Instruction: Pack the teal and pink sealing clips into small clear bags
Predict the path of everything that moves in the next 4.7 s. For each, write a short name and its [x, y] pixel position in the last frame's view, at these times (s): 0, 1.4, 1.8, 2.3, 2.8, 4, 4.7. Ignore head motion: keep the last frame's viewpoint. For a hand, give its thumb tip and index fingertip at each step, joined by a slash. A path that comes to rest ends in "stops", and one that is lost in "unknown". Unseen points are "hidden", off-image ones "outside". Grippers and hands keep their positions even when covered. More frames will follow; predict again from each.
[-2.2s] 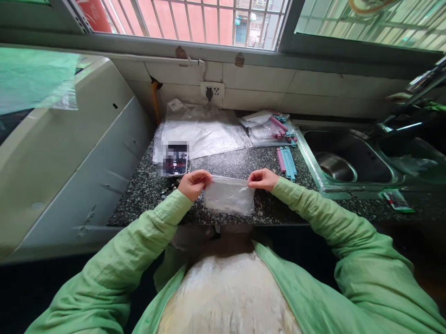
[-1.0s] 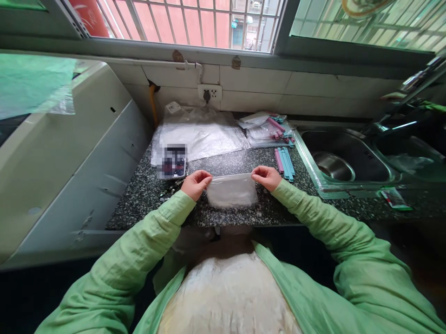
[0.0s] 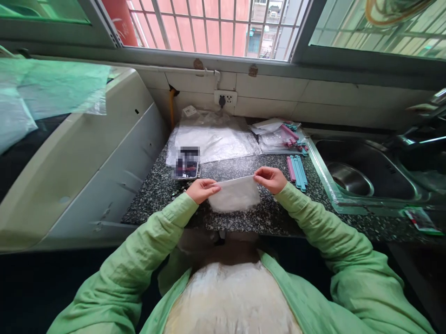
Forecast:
small clear plastic bag: [235, 194] [232, 200] [230, 197] [232, 197] [234, 198] [236, 200] [236, 204]
left hand: [223, 188]/[219, 189] [220, 177]/[218, 183] [218, 177]/[218, 181] [219, 177]/[219, 181] [222, 178]/[221, 183] [223, 179]/[221, 183] [226, 181]/[223, 185]
right hand: [252, 178]/[254, 179] [251, 192]/[253, 194] [244, 188]/[244, 188] [245, 184]/[246, 186] [250, 188]/[248, 189] [242, 186]/[243, 188] [238, 188]/[240, 190]

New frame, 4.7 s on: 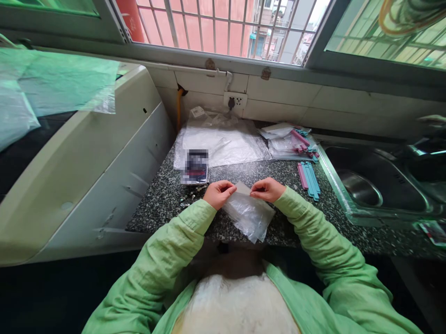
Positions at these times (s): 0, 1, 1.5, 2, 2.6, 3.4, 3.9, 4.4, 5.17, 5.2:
small clear plastic bag: [248, 212] [247, 212] [243, 213] [243, 214] [243, 212] [243, 213] [241, 209] [243, 213] [245, 204] [245, 204]
left hand: [239, 187]/[235, 192] [238, 189]/[233, 192] [238, 187]/[232, 190] [239, 188]/[233, 191] [238, 187]/[231, 191] [239, 187]/[232, 193] [242, 192]/[232, 197] [245, 195]/[235, 200] stops
right hand: [250, 195]/[251, 197] [250, 190]/[254, 192] [251, 194]/[254, 196] [250, 191]/[254, 193] [252, 188]/[255, 190] [250, 189]/[253, 191] [253, 186]/[255, 189] [247, 190]/[249, 191] [254, 181]/[257, 182] [254, 181]/[257, 183]

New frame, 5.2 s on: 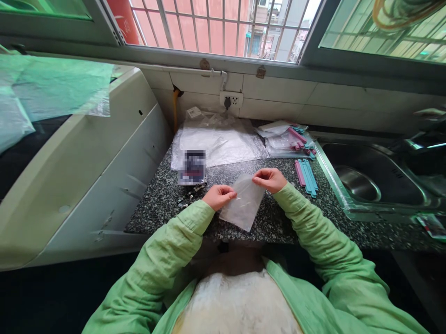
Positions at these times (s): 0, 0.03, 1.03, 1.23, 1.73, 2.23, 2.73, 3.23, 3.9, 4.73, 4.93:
small clear plastic bag: [242, 202] [242, 202] [245, 199] [246, 198] [247, 199] [249, 202] [248, 199] [249, 196] [250, 197] [242, 195] [242, 193]
teal sealing clip: [311, 175] [311, 175] [311, 175] [311, 175] [311, 175] [311, 175] [311, 175] [311, 175] [313, 172] [252, 172] [249, 175]
left hand: [241, 195]/[235, 198] [241, 195]/[235, 198] [241, 194]/[238, 192] [241, 195]/[235, 198] [243, 196]/[236, 199] [250, 192]/[249, 190] [254, 189]/[249, 189] [251, 183]/[252, 182] [250, 183]/[248, 182] [241, 180]/[241, 179] [240, 180]/[240, 179]
right hand: [251, 180]/[254, 181] [251, 180]/[254, 181] [253, 177]/[255, 178] [255, 175]/[257, 177] [252, 173]/[256, 177] [255, 177]/[258, 179] [267, 165]/[266, 166] [312, 173]/[314, 176] [312, 176]/[316, 178] [262, 173]/[259, 177] [259, 180]/[258, 183]

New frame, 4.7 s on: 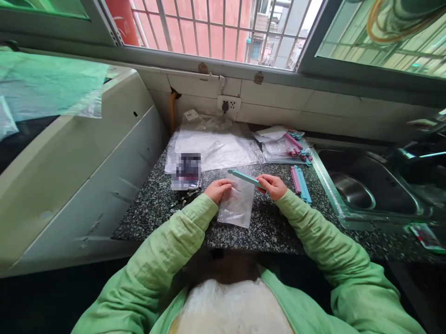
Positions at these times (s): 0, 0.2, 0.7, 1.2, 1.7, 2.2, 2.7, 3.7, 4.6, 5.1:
teal sealing clip: [246, 178] [243, 181] [242, 186] [246, 188] [243, 187] [242, 186] [241, 186] [248, 183] [258, 182] [263, 181]
left hand: [236, 185]/[235, 184] [235, 186]/[235, 184] [236, 188]/[236, 186] [235, 180]/[235, 187] [232, 173]/[233, 187] [232, 172]/[232, 187] [226, 172]/[230, 184] [230, 172]/[229, 187] [226, 172]/[224, 186] [224, 172]/[223, 185]
right hand: [257, 179]/[254, 183] [254, 186]/[253, 188] [249, 190]/[251, 190] [250, 191]/[250, 189] [251, 191]/[249, 187] [250, 191]/[248, 187] [251, 190]/[247, 186] [257, 186]/[255, 181] [267, 181]/[267, 176] [270, 180]/[270, 177]

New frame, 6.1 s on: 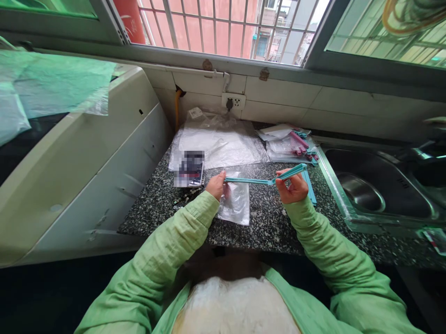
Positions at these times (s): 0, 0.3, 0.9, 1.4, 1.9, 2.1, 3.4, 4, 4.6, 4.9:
teal sealing clip: [270, 181] [270, 180] [271, 178] [271, 176] [271, 176] [272, 177] [289, 173] [271, 180] [267, 182] [266, 182]
left hand: [227, 169]/[226, 183] [227, 168]/[225, 184] [224, 168]/[224, 182] [222, 169]/[223, 182] [221, 170]/[224, 181] [222, 170]/[223, 182] [238, 177]/[231, 180] [238, 181]/[234, 182] [236, 176]/[234, 178] [236, 176]/[236, 176]
right hand: [277, 179]/[276, 175] [278, 178]/[277, 174] [283, 176]/[280, 173] [287, 175]/[282, 172] [284, 176]/[280, 172] [275, 180]/[274, 171] [278, 172]/[280, 170] [265, 181]/[266, 178] [263, 184]/[264, 181] [262, 184]/[264, 181]

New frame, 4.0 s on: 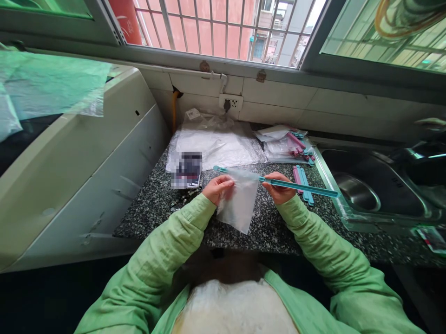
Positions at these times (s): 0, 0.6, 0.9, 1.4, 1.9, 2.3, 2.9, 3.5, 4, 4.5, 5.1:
teal sealing clip: [269, 181] [265, 183] [264, 183] [261, 183] [262, 183] [261, 185] [256, 184] [252, 175] [247, 176] [242, 175] [242, 175]
left hand: [236, 182]/[232, 183] [234, 177]/[232, 179] [233, 177]/[234, 177] [233, 178]/[231, 180] [234, 178]/[231, 180] [235, 179]/[232, 182] [237, 181]/[231, 184] [243, 175]/[237, 182] [242, 176]/[237, 184] [243, 177]/[236, 184] [238, 177]/[238, 178]

